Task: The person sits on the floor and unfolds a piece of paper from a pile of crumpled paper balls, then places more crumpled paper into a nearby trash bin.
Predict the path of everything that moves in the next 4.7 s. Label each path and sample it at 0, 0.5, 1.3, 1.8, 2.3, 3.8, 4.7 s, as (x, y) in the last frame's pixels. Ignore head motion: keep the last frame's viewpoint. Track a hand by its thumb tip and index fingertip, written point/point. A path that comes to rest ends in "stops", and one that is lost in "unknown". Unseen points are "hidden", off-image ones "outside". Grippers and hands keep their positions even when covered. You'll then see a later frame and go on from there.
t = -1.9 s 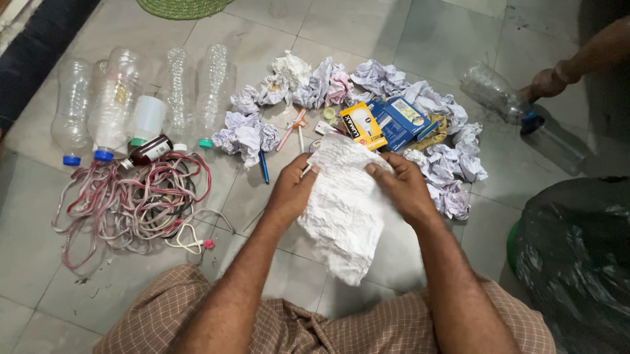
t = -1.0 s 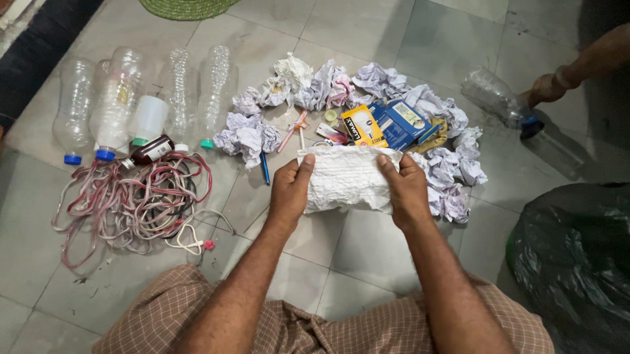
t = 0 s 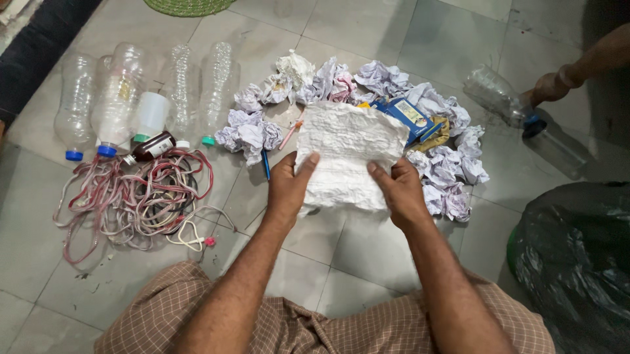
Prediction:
white paper sheet: (348, 157) (353, 158) (368, 155) (343, 165) (345, 153) (321, 206) (334, 155)
left hand: (317, 158)/(319, 154) (324, 170)/(324, 156) (330, 185)/(326, 168) (300, 151)/(298, 174) (304, 157)/(306, 159) (314, 158)/(304, 168) (312, 156)/(324, 157)
right hand: (370, 166)/(371, 159) (380, 161)/(378, 148) (399, 152)/(391, 147) (371, 164)/(365, 165) (391, 155)/(378, 156) (351, 185)/(349, 187) (355, 172)/(365, 152)

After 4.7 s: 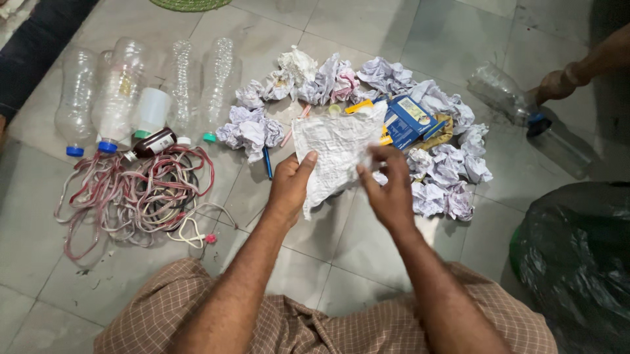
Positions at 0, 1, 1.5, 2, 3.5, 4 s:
white paper sheet: (335, 152) (328, 196) (323, 181) (359, 181) (338, 178) (348, 203)
left hand: (313, 154)/(325, 155) (319, 155)/(326, 161) (314, 163)/(308, 158) (356, 187)/(356, 170) (343, 190)/(336, 174) (339, 210)/(344, 190)
right hand: (356, 170)/(366, 150) (347, 182)/(345, 155) (339, 200)/(345, 153) (369, 174)/(362, 161) (341, 210)/(343, 200) (345, 221)/(356, 184)

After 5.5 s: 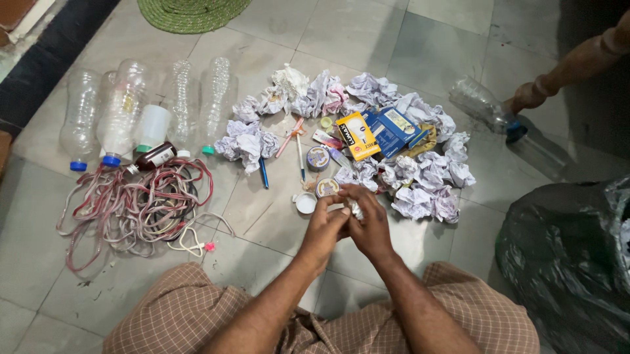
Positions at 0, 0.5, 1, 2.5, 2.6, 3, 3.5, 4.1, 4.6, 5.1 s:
left hand: (345, 210)/(344, 201) (337, 211)/(343, 202) (360, 221)/(372, 218) outside outside outside outside outside (485, 328)/(465, 219) (284, 218)/(270, 169)
right hand: (349, 212)/(346, 192) (338, 227)/(342, 198) (361, 223)/(363, 210) (616, 276)/(602, 235) (613, 285)/(593, 240) (601, 268)/(590, 235) (579, 296)/(558, 254) outside (454, 262)/(475, 212) (284, 213)/(283, 172)

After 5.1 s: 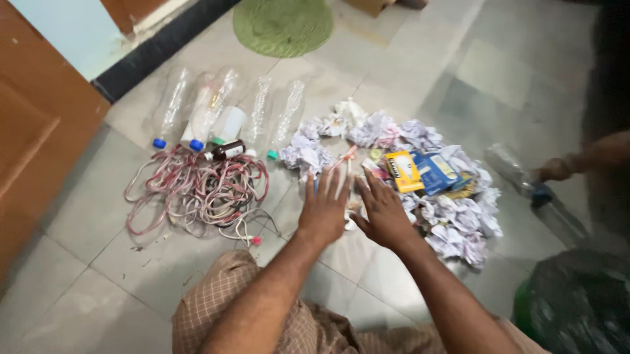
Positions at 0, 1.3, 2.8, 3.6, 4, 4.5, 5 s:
crumpled white paper: hidden hidden (373, 218) (383, 215) (382, 208) (376, 207) (373, 204)
left hand: (350, 220)/(349, 174) (337, 198)/(337, 167) (336, 218)/(344, 208) (371, 211)/(361, 189) (371, 201)/(370, 198) (374, 200)/(369, 199) (365, 190)/(364, 185)
right hand: (351, 215)/(359, 179) (350, 197)/(344, 176) (382, 231)/(381, 205) (391, 212)/(399, 203) (403, 210)/(406, 198) (400, 202)/(405, 187) (394, 210)/(390, 194)

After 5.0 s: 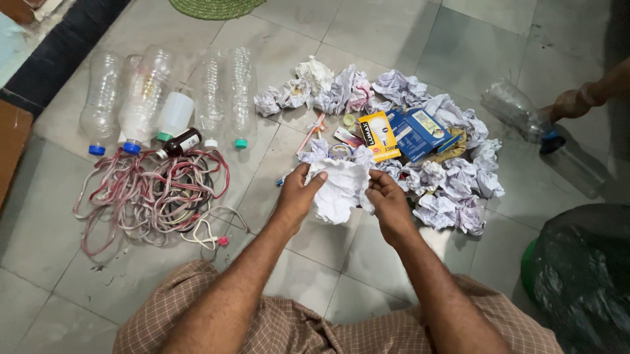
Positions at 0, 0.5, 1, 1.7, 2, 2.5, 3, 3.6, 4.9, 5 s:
crumpled white paper: (340, 188) (340, 189) (329, 172) (341, 185) (343, 185) (341, 187) (345, 209) (340, 190) (345, 196) (349, 198)
left hand: (326, 174)/(327, 167) (322, 172)/(323, 163) (331, 172)/(335, 172) (328, 182)/(334, 169) (325, 176)/(327, 163) (326, 171)/(329, 166) (345, 188)/(342, 181) (341, 181)/(345, 177) (338, 183)/(339, 178) (333, 173)/(334, 176)
right hand: (365, 191)/(360, 172) (366, 186)/(361, 182) (345, 211)/(334, 194) (356, 189)/(352, 178) (372, 181)/(377, 168) (366, 184)/(370, 174) (352, 190)/(350, 185) (349, 193)/(351, 178) (359, 186)/(356, 180) (367, 179)/(367, 177)

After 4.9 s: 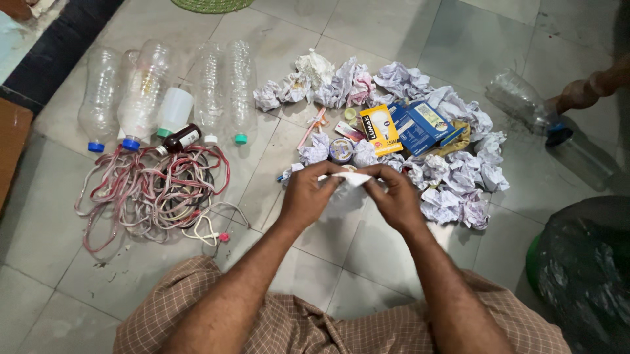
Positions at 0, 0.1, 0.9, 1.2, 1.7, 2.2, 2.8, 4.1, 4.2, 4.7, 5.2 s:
crumpled white paper: (348, 192) (352, 193) (353, 185) (358, 198) (352, 195) (350, 189) (359, 185) (350, 186) (351, 187) (344, 185) (343, 187)
left hand: (341, 178)/(342, 174) (335, 168)/(337, 171) (333, 161)/(325, 163) (349, 182)/(344, 178) (341, 176)/(343, 174) (352, 195)/(344, 170) (351, 194)/(348, 180) (337, 182)/(338, 172) (340, 181)/(344, 175) (339, 171)/(338, 175) (341, 169)/(342, 173)
right hand: (362, 182)/(359, 175) (370, 174)/(370, 172) (378, 165)/(377, 180) (360, 180)/(362, 182) (354, 191)/(359, 182) (356, 192)/(356, 184) (368, 181)/(374, 171) (357, 189)/(354, 179) (358, 186)/(354, 181) (356, 183)/(363, 190) (356, 186)/(364, 190)

